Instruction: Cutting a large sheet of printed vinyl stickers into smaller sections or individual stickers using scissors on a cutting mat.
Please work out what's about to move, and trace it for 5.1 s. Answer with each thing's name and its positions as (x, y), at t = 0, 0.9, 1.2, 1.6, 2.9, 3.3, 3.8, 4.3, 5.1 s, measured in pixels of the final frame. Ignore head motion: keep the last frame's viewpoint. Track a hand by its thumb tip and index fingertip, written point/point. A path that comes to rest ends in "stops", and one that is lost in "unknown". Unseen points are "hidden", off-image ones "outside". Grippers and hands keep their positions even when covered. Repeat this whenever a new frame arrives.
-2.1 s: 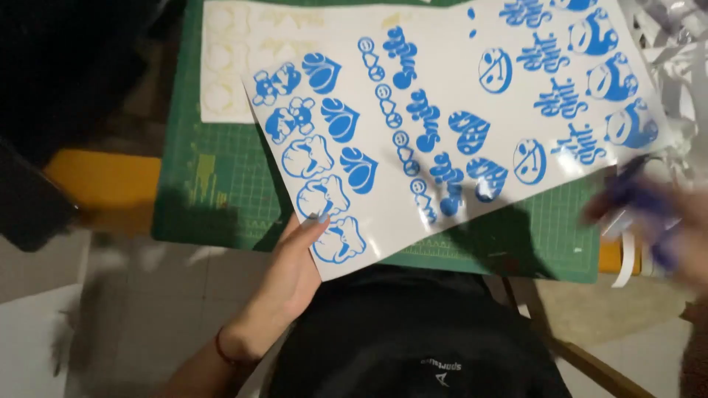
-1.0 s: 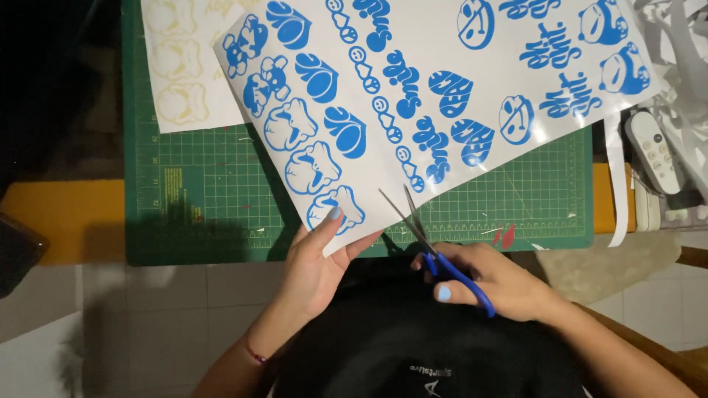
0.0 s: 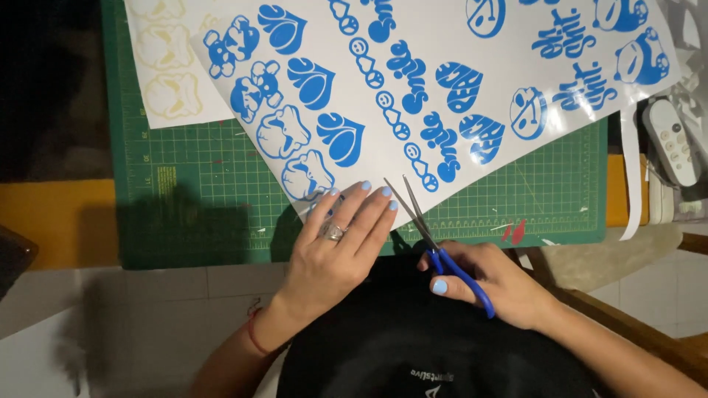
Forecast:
blue-handled scissors: (435, 249) (447, 246) (447, 244) (449, 243) (452, 219) (437, 198) (421, 175) (406, 151) (369, 79)
large blue Smile and Peace sticker sheet: (459, 80) (461, 82) (462, 81) (461, 82) (472, 96) (469, 98) (469, 97) (474, 92) (500, 84)
left hand: (381, 220)/(392, 206) (388, 216)/(393, 210) (389, 215)/(395, 214) (390, 216)/(395, 215) (408, 251)/(412, 246) (410, 261)/(414, 258) (417, 272)/(418, 265) (417, 280)/(420, 270) (419, 288)/(413, 278)
right hand: (431, 281)/(421, 275) (439, 272)/(426, 268) (438, 272)/(430, 268) (439, 271)/(439, 272) (436, 250)/(446, 255) (425, 231)/(437, 241) (406, 204)/(416, 213) (390, 176)/(409, 190) (352, 105)/(369, 119)

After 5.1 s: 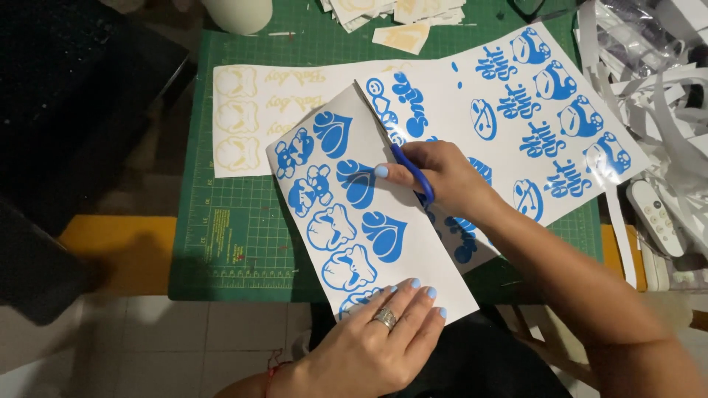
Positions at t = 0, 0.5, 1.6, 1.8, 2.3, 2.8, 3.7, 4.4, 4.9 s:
blue-handled scissors: (397, 150) (389, 133) (667, 150) (543, 199) (545, 177) (544, 177) (558, 170) (569, 168) (596, 159)
sticker section with blue hearts and bears: (360, 210) (350, 205) outside outside outside outside outside outside outside
left hand: (440, 325)/(434, 315) (429, 310)/(419, 307) (485, 6)/(490, 16) outside outside outside outside outside outside
right hand: (384, 170)/(394, 180) (380, 159)/(378, 159) (608, 171)/(629, 131) (513, 223)/(519, 172) (529, 216)/(510, 172) (529, 213)/(508, 181) (517, 196)/(527, 184) (529, 189)/(540, 189) (554, 192)/(558, 171)

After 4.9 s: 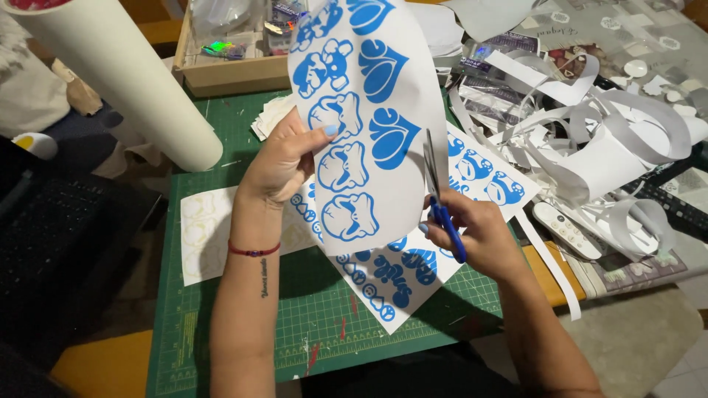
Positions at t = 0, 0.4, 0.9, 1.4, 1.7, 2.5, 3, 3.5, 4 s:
blue-handled scissors: (439, 203) (442, 196) (446, 198) (446, 198) (446, 200) (436, 216) (444, 209) (446, 207) (460, 197)
sticker section with blue hearts and bears: (363, 111) (370, 108) (375, 116) (377, 115) (375, 118) (355, 147) (374, 155) (374, 160) (394, 172)
left hand: (340, 124)/(346, 100) (346, 130)/(359, 114) (352, 137)/(366, 118) (352, 137)/(367, 118) (350, 140)/(365, 121) (327, 135)/(337, 93) (344, 145)/(362, 107) (347, 148)/(370, 119) (369, 162)/(394, 149)
right hand: (419, 234)/(421, 218) (410, 218)/(414, 199) (413, 218)/(417, 197) (419, 222)/(426, 216) (420, 228)/(428, 221) (399, 245)/(408, 223) (404, 235)/(412, 213) (408, 231)/(413, 210) (417, 223)/(424, 207)

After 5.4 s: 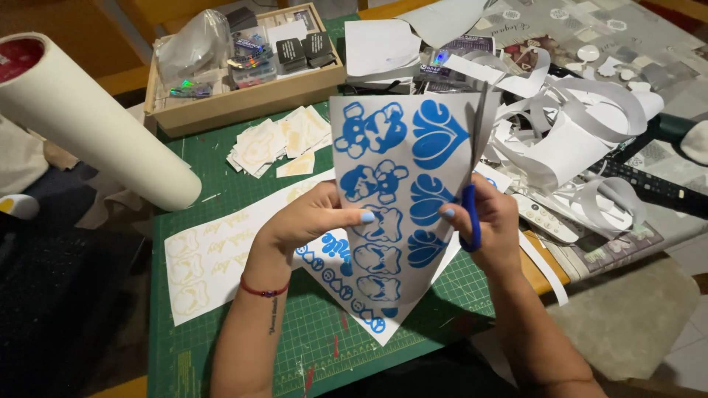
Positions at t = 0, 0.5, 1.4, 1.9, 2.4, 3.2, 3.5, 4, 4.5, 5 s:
blue-handled scissors: (470, 180) (450, 173) (409, 246) (403, 240) stops
sticker section with blue hearts and bears: (404, 199) (290, 136) (255, 145) (264, 143) stops
thin white vinyl offcut strip: (485, 138) (480, 135) (458, 177) stops
left hand: (372, 212)/(390, 196) (281, 137)/(279, 124) (242, 137)/(235, 107) (248, 137)/(239, 106) stops
right hand: (429, 199)/(437, 194) (439, 188)/(435, 171) (409, 284)/(399, 249) (403, 277)/(391, 243) (402, 273)/(391, 243) (404, 271)/(397, 249) stops

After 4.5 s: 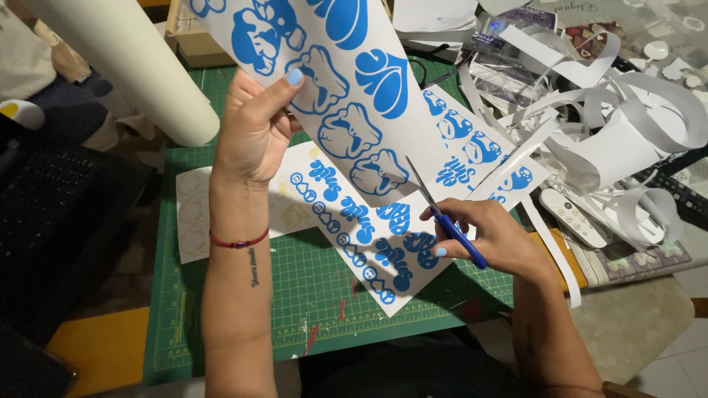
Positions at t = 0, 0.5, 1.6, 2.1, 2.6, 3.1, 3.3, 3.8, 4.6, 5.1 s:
blue-handled scissors: (438, 212) (438, 213) (481, 230) (505, 232) (534, 226) (511, 196) (537, 158) (546, 84) (581, 82) (630, 66)
large blue Smile and Peace sticker sheet: (412, 207) (412, 207) (412, 207) (412, 207) (420, 190) (402, 183) (375, 161) (341, 94) (384, 135) (396, 98)
sticker section with blue hearts and bears: (344, 74) (346, 75) (192, 205) (208, 229) stops
left hand: (296, 76)/(289, 36) (297, 75)/(289, 36) (176, 196)/(166, 151) (193, 210)/(156, 168) (352, 176)/(325, 140) (321, 150)/(334, 135) (287, 119)/(311, 94) (198, 52)/(219, 41) (287, 219)/(312, 169) (253, 102)/(264, 118)
right hand: (435, 251)/(425, 226) (435, 251)/(425, 227) (473, 259)/(468, 241) (493, 263)/(491, 248) (505, 240)/(510, 204) (491, 215)/(480, 180) (514, 169)/(507, 149) (509, 109)/(535, 45) (531, 102)/(558, 86) (580, 75)/(613, 64)

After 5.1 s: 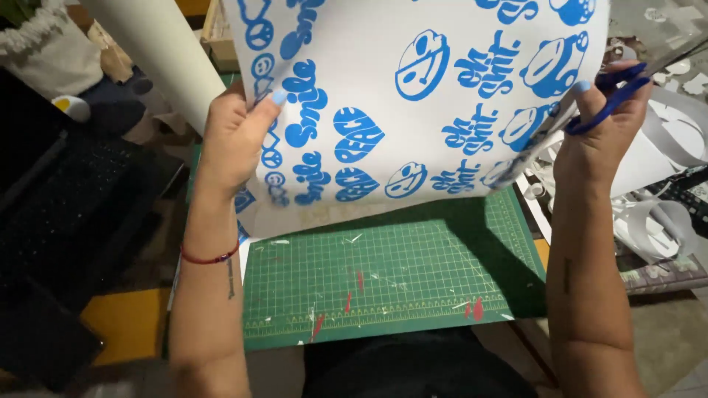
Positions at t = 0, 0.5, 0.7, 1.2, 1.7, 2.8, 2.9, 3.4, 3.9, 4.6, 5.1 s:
blue-handled scissors: (631, 77) (618, 158) (462, 238) (416, 213) (416, 210) (421, 253) (419, 252) (415, 257) (418, 256) (417, 247) (417, 240)
large blue Smile and Peace sticker sheet: (404, 99) (382, 54) (379, 39) (404, 59) (372, 55) (377, 160) (376, 158) (376, 159) (377, 156) (383, 160) (386, 160)
left hand: (277, 102)/(287, 117) (225, 36)/(233, 23) (216, 7)/outside (247, 29)/(250, 1) (252, 28)/(259, 13) (310, 163)/(310, 153) (307, 162)/(308, 152) (304, 161)/(305, 147) (305, 160)/(305, 145) (311, 164)/(313, 151) (320, 163)/(321, 152)
right hand: (584, 85)/(614, 76) (570, 164)/(593, 136) (455, 254)/(441, 216) (401, 245)/(390, 213) (403, 242)/(391, 207) (414, 265)/(413, 271) (413, 269)/(411, 272) (411, 275)/(405, 274) (410, 275)/(412, 279) (409, 265)/(408, 270) (403, 255)/(406, 260)

